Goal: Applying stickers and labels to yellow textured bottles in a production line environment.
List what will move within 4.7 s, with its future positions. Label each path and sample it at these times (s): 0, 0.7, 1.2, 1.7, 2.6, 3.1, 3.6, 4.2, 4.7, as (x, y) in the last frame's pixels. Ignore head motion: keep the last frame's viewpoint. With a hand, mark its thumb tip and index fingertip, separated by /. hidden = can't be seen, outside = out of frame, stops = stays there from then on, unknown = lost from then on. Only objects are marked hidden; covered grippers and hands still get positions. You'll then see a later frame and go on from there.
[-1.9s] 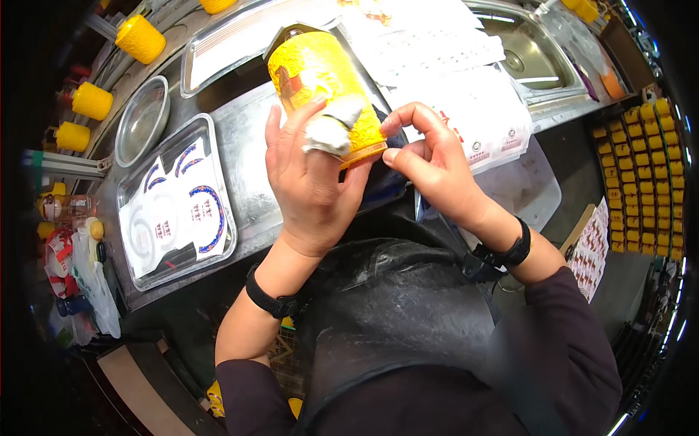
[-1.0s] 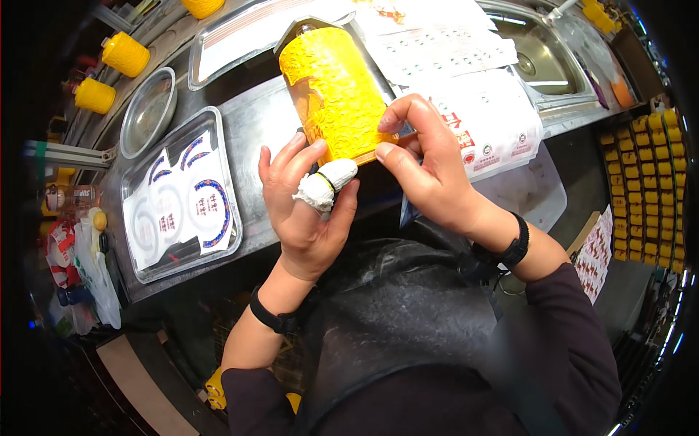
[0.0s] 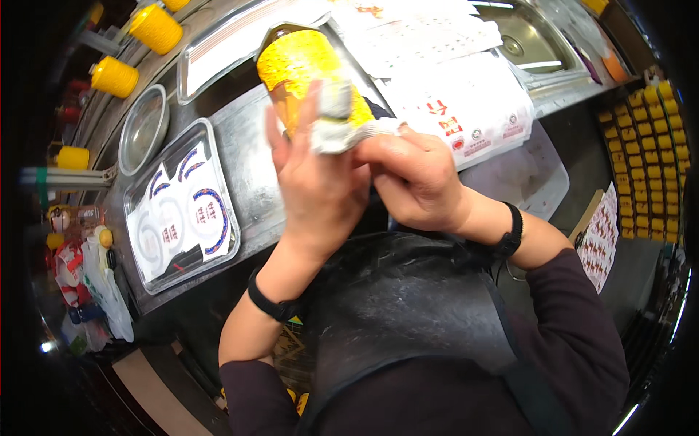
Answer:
yellow textured bottle: (311, 87) (318, 101) (314, 96) (316, 106) (314, 108) (317, 106) (312, 105) (299, 85) (299, 85)
red Chinese character decal: (446, 119) (446, 119) (446, 119) (446, 119) (445, 117) (443, 119) (444, 118) (434, 109) (418, 96)
dark blue squeegee card: (406, 198) (414, 204) (457, 177) (493, 156) (481, 160) (472, 158) (469, 158) (507, 136) (479, 162)
left hand: (358, 151)/(344, 91) (336, 167)/(279, 136) (331, 161)/(284, 113) (333, 171)/(283, 119) (328, 170)/(276, 124) (334, 168)/(283, 121) (330, 176)/(274, 122) (455, 110)/(429, 77) (398, 104)/(371, 65)
right hand: (389, 165)/(364, 160) (398, 153)/(384, 152) (354, 183)/(343, 174) (468, 113)/(460, 101) (458, 122)/(452, 110) (454, 118)/(456, 118) (457, 116)/(455, 106) (470, 130)/(476, 102) (447, 107)/(444, 111)

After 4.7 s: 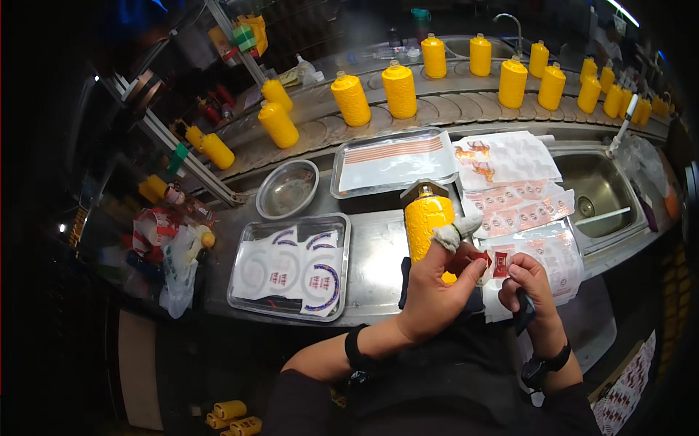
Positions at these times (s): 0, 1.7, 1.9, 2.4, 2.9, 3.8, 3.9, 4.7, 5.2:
red Chinese character decal: (495, 263) (527, 210) (489, 240) (433, 231) stops
dark blue squeegee card: (523, 310) (573, 243) (548, 236) (484, 222) (484, 227) (485, 269) (485, 268) hidden hidden
left hand: (483, 265)/(475, 238) (437, 300)/(416, 224) (444, 293)/(414, 224) (431, 249)/(407, 227) (435, 236)/(416, 220) (431, 244)/(412, 217) (430, 243)/(412, 217) (435, 249)/(412, 217) (436, 249)/(414, 218)
right hand: (513, 269)/(511, 272) (555, 202)/(559, 198) (518, 226)/(524, 219) (439, 198)/(441, 189) (452, 192)/(457, 187) (458, 249)/(463, 227) (458, 248)/(463, 226) (444, 233)/(433, 203) (443, 235)/(432, 203)

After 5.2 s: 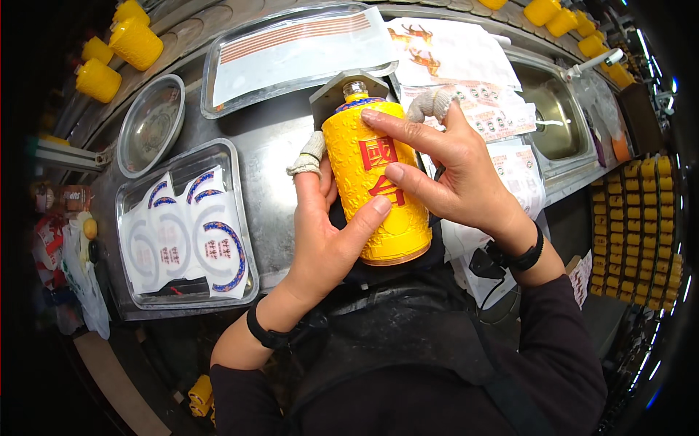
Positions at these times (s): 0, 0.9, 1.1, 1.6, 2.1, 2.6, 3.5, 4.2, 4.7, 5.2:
dark blue squeegee card: hidden (434, 202) (435, 202) (433, 190) (441, 189) (438, 203) (439, 201) (459, 173) (470, 158) (395, 101)
right hand: (392, 172)/(374, 120) (389, 146)/(399, 108) (392, 144)/(398, 109) (379, 126)/(395, 109) (394, 121)/(393, 103) (383, 143)/(394, 108) (392, 139)/(396, 109) (409, 186)/(409, 140) (463, 116)/(448, 114) (388, 113)/(381, 81)

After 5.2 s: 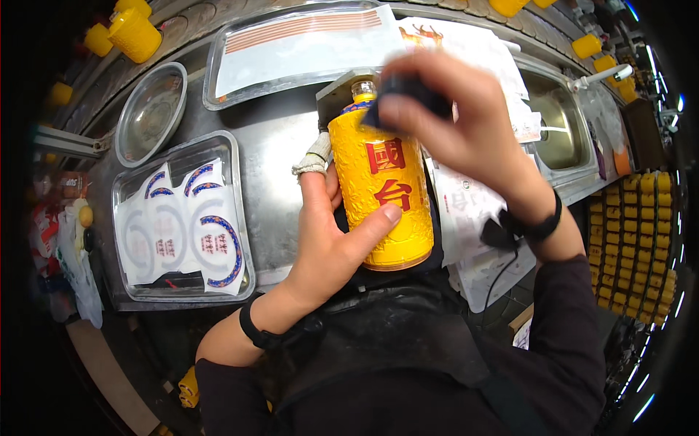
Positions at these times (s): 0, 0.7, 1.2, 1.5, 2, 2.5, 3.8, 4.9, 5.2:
dark blue squeegee card: (404, 106) (407, 157) (399, 252) (408, 198) (404, 159) (454, 178) (428, 121) (450, 169) (452, 178)
left hand: (395, 205)/(351, 157) (383, 208)/(343, 147) (353, 184)/(337, 133) (353, 185)/(336, 135) (348, 217)/(326, 151) (383, 222)/(385, 167) (353, 139)/(354, 120) (380, 239)/(382, 201) (363, 237)/(360, 186)
right hand: (396, 118)/(391, 85) (409, 168)/(402, 153) (424, 261)/(413, 256) (405, 198)/(400, 174) (398, 163)/(391, 145) (449, 164)/(456, 153) (416, 127)/(426, 109) (447, 156)/(455, 144) (454, 160)/(462, 151)

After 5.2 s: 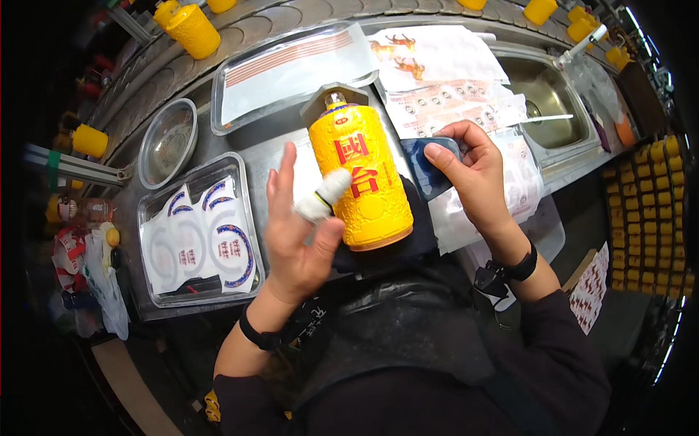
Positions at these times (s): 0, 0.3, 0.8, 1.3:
dark blue squeegee card: (430, 165) (426, 170) (424, 176) (419, 176)
left hand: (344, 221)/(340, 179) (315, 204)/(307, 160) (362, 218)/(362, 181) (314, 200)/(311, 163)

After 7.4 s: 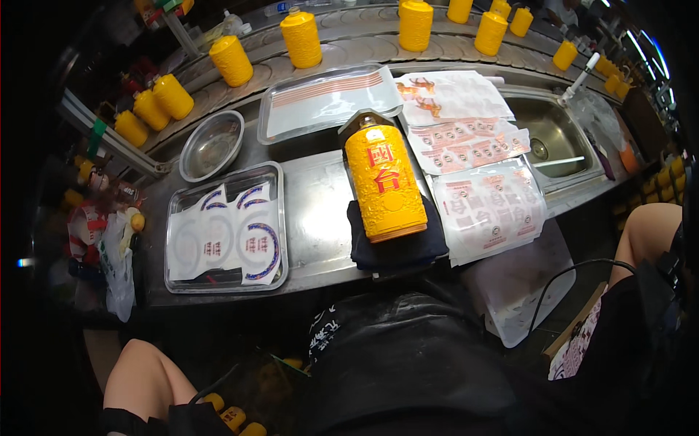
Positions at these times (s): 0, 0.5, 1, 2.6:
dark blue squeegee card: hidden hidden (564, 194) (549, 179)

